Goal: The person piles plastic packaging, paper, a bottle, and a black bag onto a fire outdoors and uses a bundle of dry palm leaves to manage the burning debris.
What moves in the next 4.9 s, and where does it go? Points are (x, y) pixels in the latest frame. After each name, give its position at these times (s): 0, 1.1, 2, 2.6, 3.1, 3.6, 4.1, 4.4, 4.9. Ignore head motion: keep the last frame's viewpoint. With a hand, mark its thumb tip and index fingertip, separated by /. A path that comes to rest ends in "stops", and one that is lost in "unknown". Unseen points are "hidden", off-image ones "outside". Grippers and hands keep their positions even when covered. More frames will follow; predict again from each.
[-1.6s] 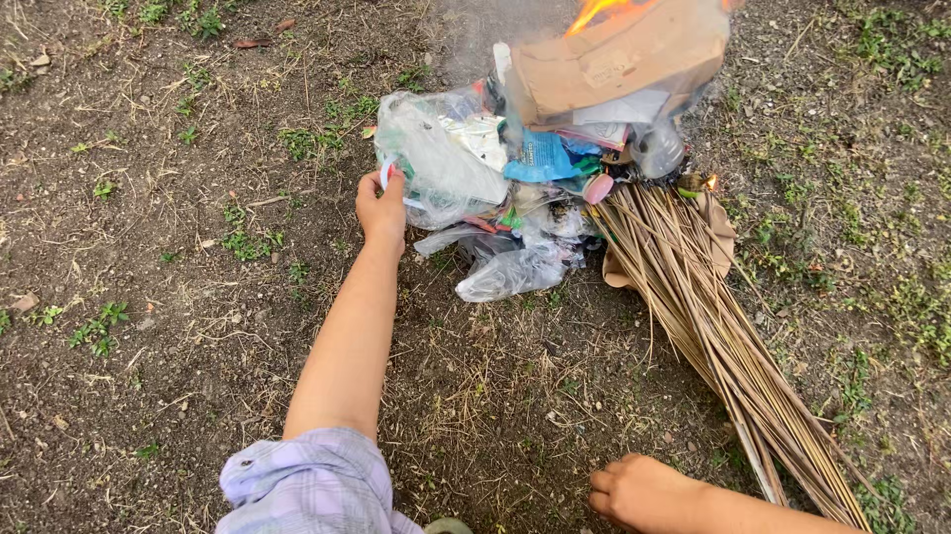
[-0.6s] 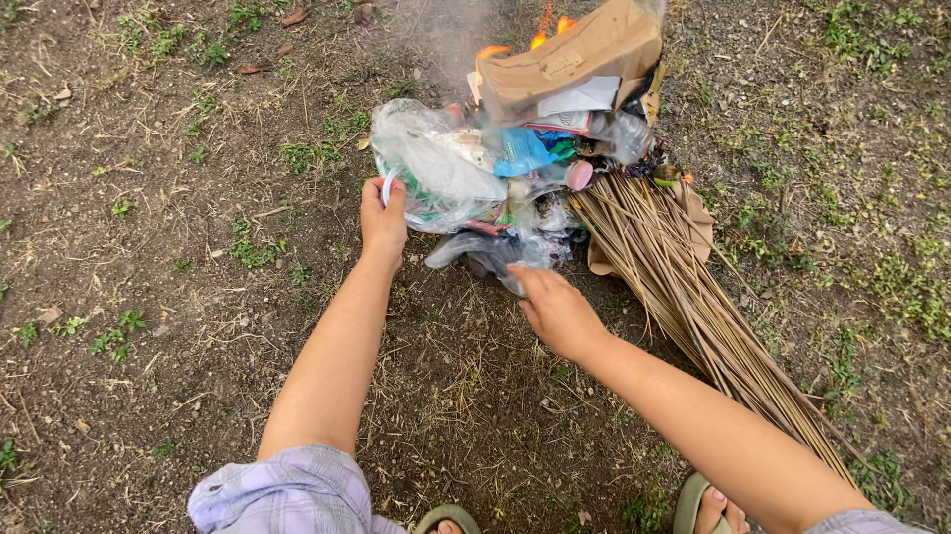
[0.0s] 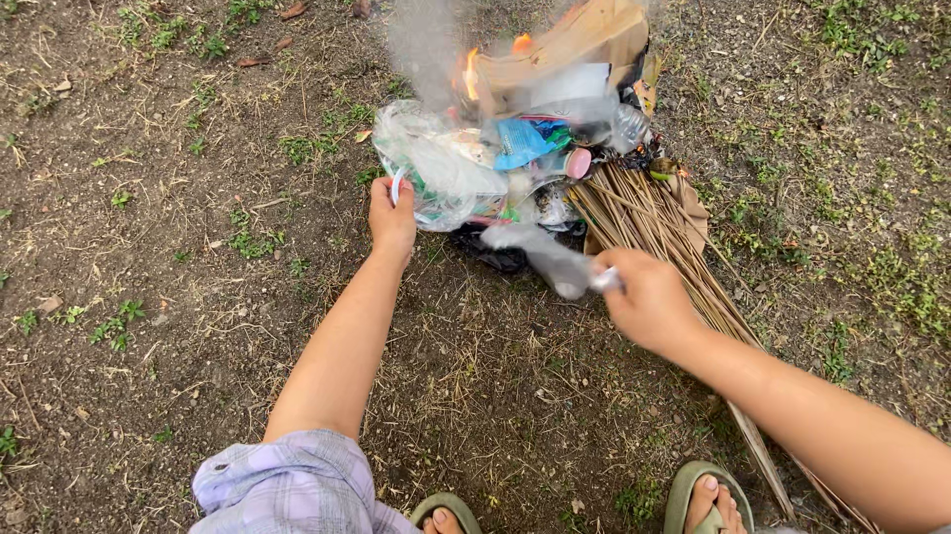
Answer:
small translucent plastic bag with handles: (547, 260) (600, 111) hidden (582, 81) (552, 95) (556, 104) (558, 98) (562, 96) (567, 99)
left hand: (407, 181)/(403, 185) (418, 208)/(409, 209) (421, 205)/(412, 208) (422, 207)/(413, 207) (430, 208)/(415, 205) (431, 206)/(415, 201) (432, 203)/(412, 192) (431, 204)/(414, 187) (436, 206)/(415, 184)
right hand: (605, 278)/(599, 267) (636, 66)/(644, 52) unknown

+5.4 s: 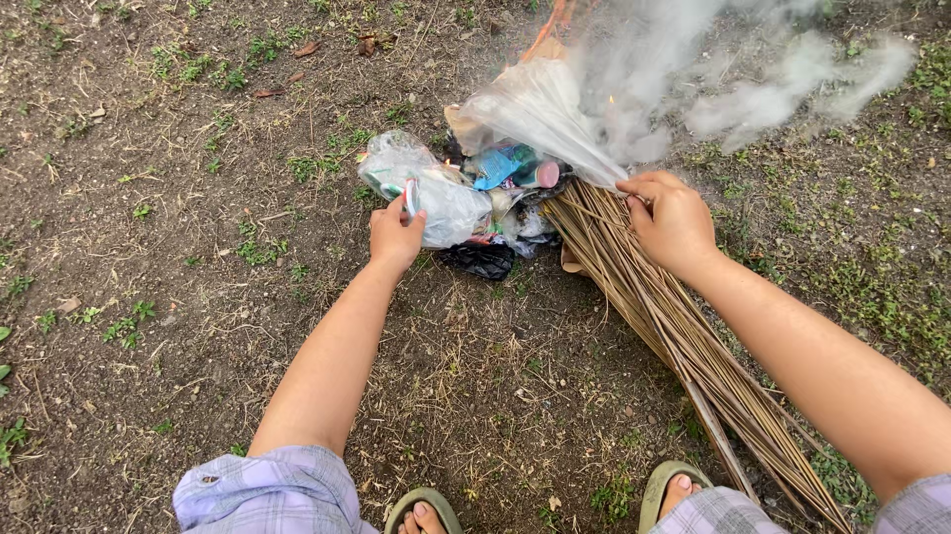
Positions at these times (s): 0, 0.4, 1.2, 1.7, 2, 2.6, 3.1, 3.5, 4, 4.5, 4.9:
large clear plastic bag of mixed trash: (425, 188) (423, 188) (424, 191) (423, 190) (422, 188) (429, 177) (448, 165) (438, 168) stops
small translucent plastic bag with handles: (538, 113) (534, 113) (531, 115) (531, 118) (530, 119) (542, 121) (550, 129) (536, 125) (530, 130) (539, 131) (439, 99)
left hand: (423, 216)/(403, 196) (423, 218)/(406, 195) (423, 221)/(407, 194) (420, 219)/(404, 194) (420, 216)/(402, 191) (421, 206)/(416, 179) (463, 206)/(464, 176) (460, 207)/(451, 187) (451, 215)/(447, 193) (450, 213)/(449, 193) (461, 216)/(452, 189)
right hand: (632, 202)/(619, 188) (630, 203)/(617, 189) (627, 206)/(615, 190) (629, 207)/(616, 194) (635, 210)/(622, 199) (657, 208)/(645, 196) (651, 223)/(644, 204) (640, 227)/(628, 206) (637, 216)/(628, 202) (639, 202)/(647, 190) (611, 210)/(620, 203)

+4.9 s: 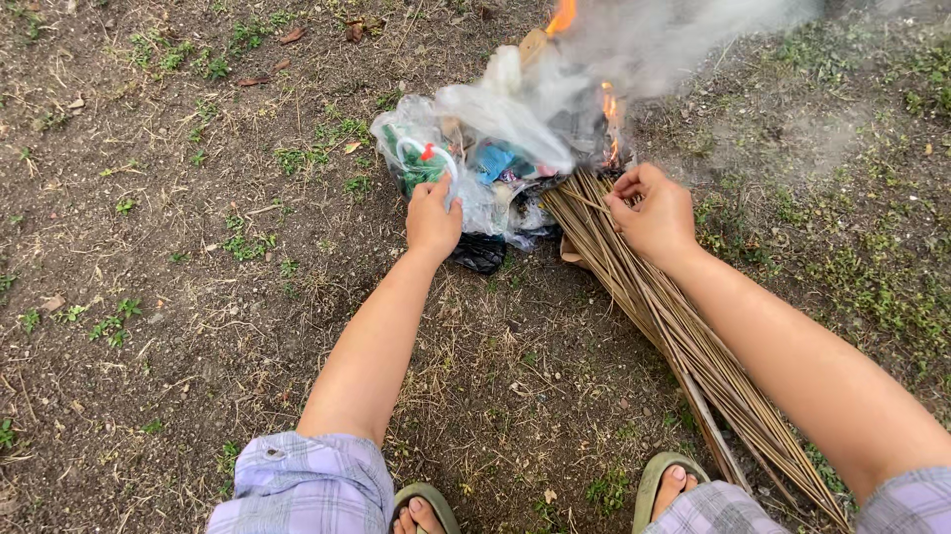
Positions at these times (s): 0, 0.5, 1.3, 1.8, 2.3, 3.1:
large clear plastic bag of mixed trash: (432, 159) (434, 162) (431, 168) (423, 172) (419, 152) (505, 87)
left hand: (457, 204)/(448, 177) (463, 205)/(453, 181) (481, 220)/(466, 182) (460, 227)/(437, 188) (393, 167)/(385, 152) outside
right hand: (610, 198)/(620, 191) (605, 213)/(612, 210) (608, 235)/(616, 234) (626, 248)/(630, 244) (638, 249)/(641, 245) (659, 254)/(661, 248)

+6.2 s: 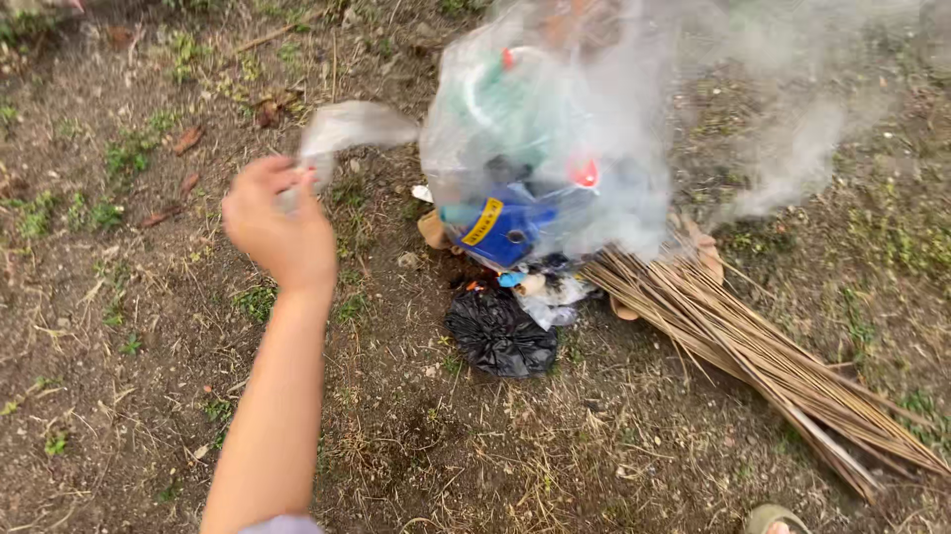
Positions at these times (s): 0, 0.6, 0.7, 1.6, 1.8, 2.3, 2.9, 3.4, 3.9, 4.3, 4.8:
small translucent plastic bag with handles: (349, 131) (595, 104) (604, 76) (622, 136) (599, 147) stops
left hand: (307, 171)/(286, 159) (497, 51)/(511, 25) outside (560, 169)/(567, 155) (490, 142)/(502, 135) (371, 344)/(355, 333) (371, 350)/(382, 323) (394, 375)/(388, 348) (408, 370)/(411, 352) (440, 366)/(445, 349) (473, 374)/(480, 353)
right hand: (769, 531)/(752, 506) outside outside outside outside outside (584, 361)/(581, 347) (584, 360)/(582, 351) (585, 363)/(581, 346) (591, 346)/(593, 335) (569, 348)/(573, 342)

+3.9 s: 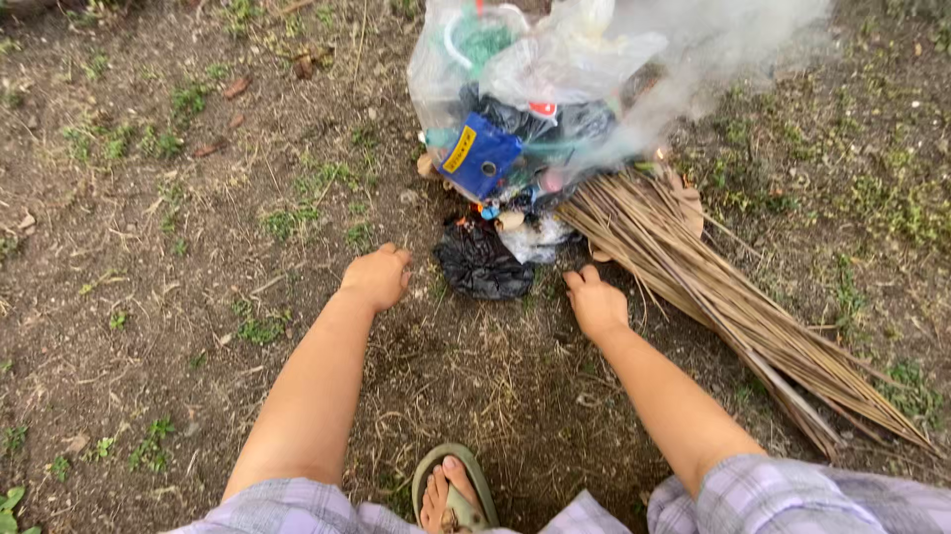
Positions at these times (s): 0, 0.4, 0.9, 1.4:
crumpled black plastic bag: (481, 261) (481, 261) (485, 252) (473, 228)
left hand: (402, 278)/(407, 264) (430, 276)/(437, 263) (463, 291)/(471, 273) (434, 223)/(429, 213)
right hand: (572, 292)/(571, 277) (581, 278)/(584, 268) (555, 273)/(560, 268) (551, 250)/(556, 247)

